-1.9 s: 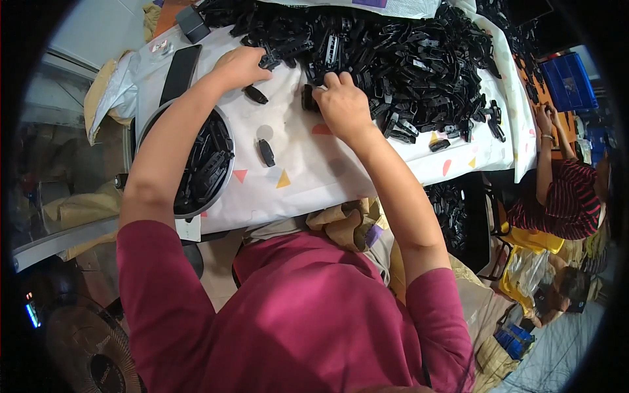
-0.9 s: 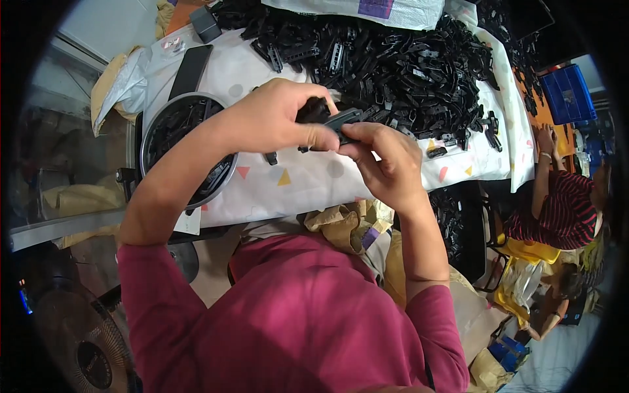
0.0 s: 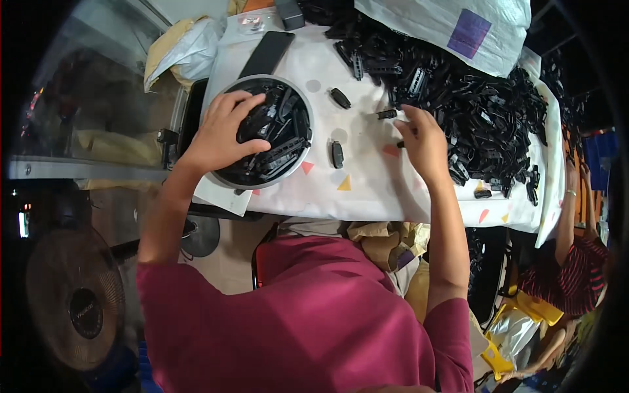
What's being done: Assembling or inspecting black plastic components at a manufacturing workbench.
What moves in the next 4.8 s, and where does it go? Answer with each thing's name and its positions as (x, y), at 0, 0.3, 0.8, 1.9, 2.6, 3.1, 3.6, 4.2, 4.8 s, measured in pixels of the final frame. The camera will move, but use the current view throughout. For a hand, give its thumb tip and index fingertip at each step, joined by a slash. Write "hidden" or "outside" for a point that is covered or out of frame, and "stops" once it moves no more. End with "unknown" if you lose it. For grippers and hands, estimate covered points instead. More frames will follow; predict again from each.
black plastic clip piece: (387, 114) (392, 109) (422, 139) hidden hidden hidden hidden hidden hidden
bunch of black plastic clips: hidden hidden (390, 106) (323, 58) (392, 92) (405, 141) (387, 68) (356, 90) (376, 135)
black plastic clip piece: hidden hidden hidden (406, 141) (404, 131) (421, 146) hidden hidden hidden
black plastic clip piece: hidden hidden hidden hidden hidden hidden (432, 145) (418, 148) (408, 146)
left hand: (262, 139)/(264, 101) (330, 74)/(336, 65) (404, 94)/(398, 93) (319, 53)/(328, 48) (399, 105)/(399, 101) (407, 161)/(409, 135) (379, 70)/(387, 60) (376, 105)/(369, 90) (385, 144)/(381, 137)
right hand: (399, 125)/(405, 109) (389, 127)/(390, 116) (434, 140)/(436, 127) (418, 150)/(418, 138) (419, 148)/(419, 132) (419, 152)/(436, 129) (444, 148)/(452, 137) (417, 154)/(418, 141) (421, 153)/(421, 140)

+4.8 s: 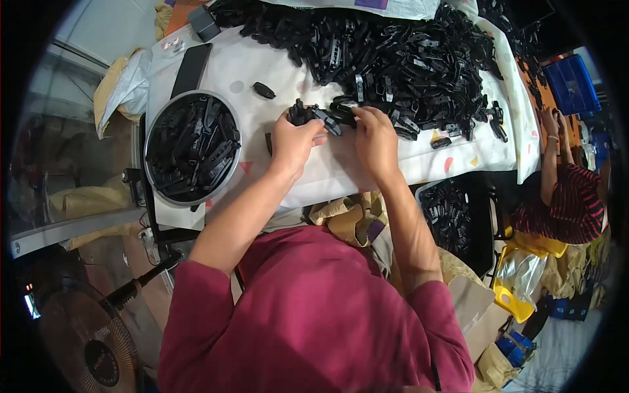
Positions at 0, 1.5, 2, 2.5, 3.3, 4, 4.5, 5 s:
bunch of black plastic clips: (310, 116) (296, 143) (185, 138) hidden hidden hidden hidden hidden
black plastic clip piece: (344, 117) (327, 151) hidden hidden hidden hidden hidden hidden
black plastic clip piece: hidden hidden hidden (345, 105) (362, 112) (353, 126) hidden hidden
bunch of black plastic clips: hidden hidden hidden hidden (305, 57) (358, 113) (306, 56) (277, 61)
left hand: (320, 122)/(316, 117) (309, 164)/(303, 123) (192, 143)/(171, 121) (226, 161)/(208, 122) (299, 63)/(298, 60) (354, 147)/(357, 115) (297, 64)/(304, 56) (268, 64)/(269, 56)
right hand: (361, 120)/(358, 108) (323, 169)/(341, 147) (333, 159)/(337, 137) (353, 121)/(354, 111) (361, 124)/(374, 123) (368, 137)/(380, 123) (354, 123)/(363, 101) (322, 131)/(331, 124)

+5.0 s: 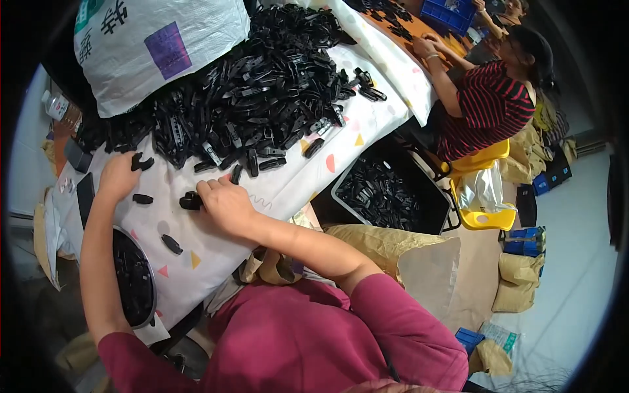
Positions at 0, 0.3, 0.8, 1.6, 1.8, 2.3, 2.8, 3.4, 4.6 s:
bunch of black plastic clips: (142, 162) (131, 161) (141, 166) (193, 184) (199, 178) (177, 213) (195, 220) (199, 253) hidden
black plastic clip piece: (192, 201) (199, 199) (209, 197) (221, 203) (225, 205) (219, 210) (205, 237) (199, 253) hidden
left hand: (136, 170)/(134, 162) (132, 166)/(125, 162) (149, 166)/(150, 163) (201, 185)/(202, 180) (206, 181)/(207, 176) (183, 211)/(189, 203) (199, 224)/(203, 213) (197, 266)/(183, 246) (168, 180)/(165, 175)
right hand: (203, 206)/(206, 195) (207, 204)/(204, 192) (220, 206)/(219, 194) (235, 212)/(219, 203) (235, 208)/(223, 200) (238, 209)/(234, 201) (225, 224)/(215, 220) (214, 255)/(203, 228) (229, 193)/(233, 179)

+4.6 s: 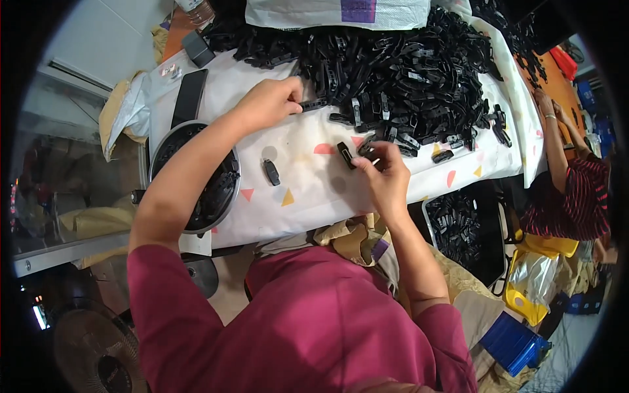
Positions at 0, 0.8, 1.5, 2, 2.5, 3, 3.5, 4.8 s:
brown woven paper sack: (354, 240) (354, 240) (354, 240) (354, 240) (354, 240) (350, 247) (363, 236) (366, 251)
long black plastic lever: (313, 104) (328, 148) (345, 169) (307, 174) hidden hidden hidden hidden
black plastic clip piece: (370, 152) (353, 168) (341, 184) (308, 179) hidden hidden hidden hidden
left hand: (298, 113)/(296, 107) (331, 150)/(342, 136) (336, 198)/(345, 163) (293, 194)/(298, 160) (161, 168)/(167, 150) (290, 261)/(291, 248) (323, 257)/(311, 249) (357, 239)/(361, 234)
right hand: (357, 156)/(366, 145) (357, 173)/(360, 158) (353, 192)/(359, 172) (352, 189)/(360, 150) (334, 173)/(337, 150) (340, 227)/(335, 223) (386, 265)/(387, 251) (236, 147)/(233, 145)

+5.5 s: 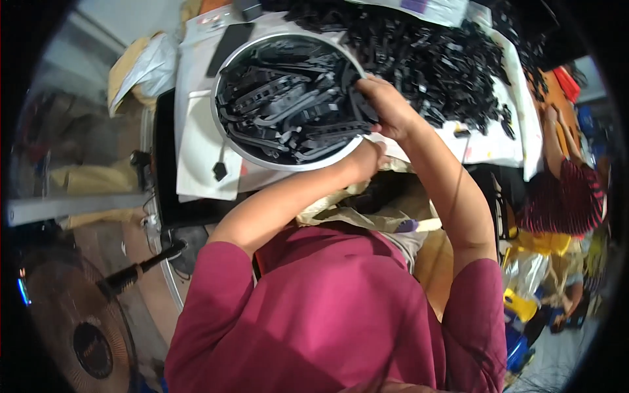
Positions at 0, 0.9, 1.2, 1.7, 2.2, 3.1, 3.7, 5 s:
round metal bowl: (292, 101) (439, 215) (474, 222) (249, 112) (249, 102) stops
brown woven paper sack: (371, 201) (371, 201) (383, 199) (392, 190) stops
bunch of black plastic clips: hidden hidden hidden hidden (361, 52) (412, 91) (425, 108) (393, 83)
black plastic clip piece: hidden hidden hidden hidden (415, 122) (428, 107) (411, 123) hidden
black plastic clip piece: (386, 115) (386, 115) (386, 115) (386, 115) (386, 115) hidden hidden (425, 97)
left hand: (388, 157)/(379, 149) (394, 156)/(378, 159) (396, 159)/(382, 156) (204, 109)/(204, 95) (360, 57)/(353, 48) (407, 80)/(409, 92) (417, 116)/(413, 106) (417, 98)/(419, 80)
right hand: (357, 85)/(345, 86) (473, 219)/(477, 197) (504, 229)/(505, 202) (429, 155)/(435, 137) (415, 130)/(418, 119) (449, 118)/(446, 106) (420, 131)/(429, 118) (427, 113)/(433, 97)

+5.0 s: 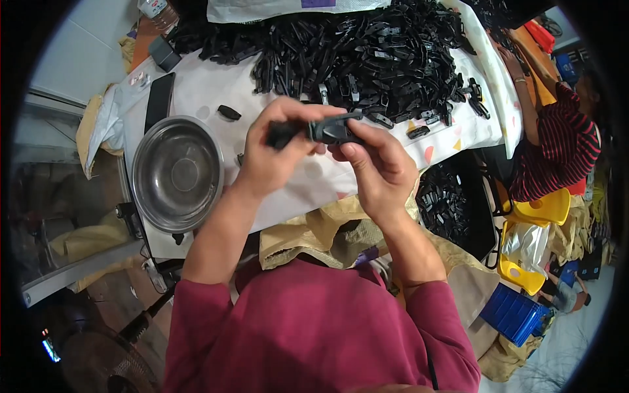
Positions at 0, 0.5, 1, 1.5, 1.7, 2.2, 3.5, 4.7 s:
bunch of black plastic clips: (283, 134) (279, 145) (282, 88) (279, 113) (293, 143) (299, 170) (184, 167) (184, 167)
black plastic clip piece: (334, 131) (304, 146) hidden hidden hidden hidden hidden hidden
black plastic clip piece: hidden (336, 127) (334, 133) (337, 139) (324, 155) (310, 172) hidden hidden
black plastic clip: hidden hidden hidden hidden hidden hidden (303, 137) (245, 98)
left hand: (322, 137)/(320, 113) (293, 142)/(291, 126) (280, 96)/(273, 82) (293, 113)/(286, 107) (315, 142)/(319, 130) (303, 190)/(302, 160) (295, 149)/(293, 125) (266, 95)/(257, 100)
right hand: (343, 148)/(346, 126) (314, 166)/(324, 140) (344, 133)/(348, 125) (346, 136)/(345, 117) (340, 154)/(343, 140) (316, 181)/(317, 155) (318, 153)/(321, 132) (332, 120)/(337, 109)

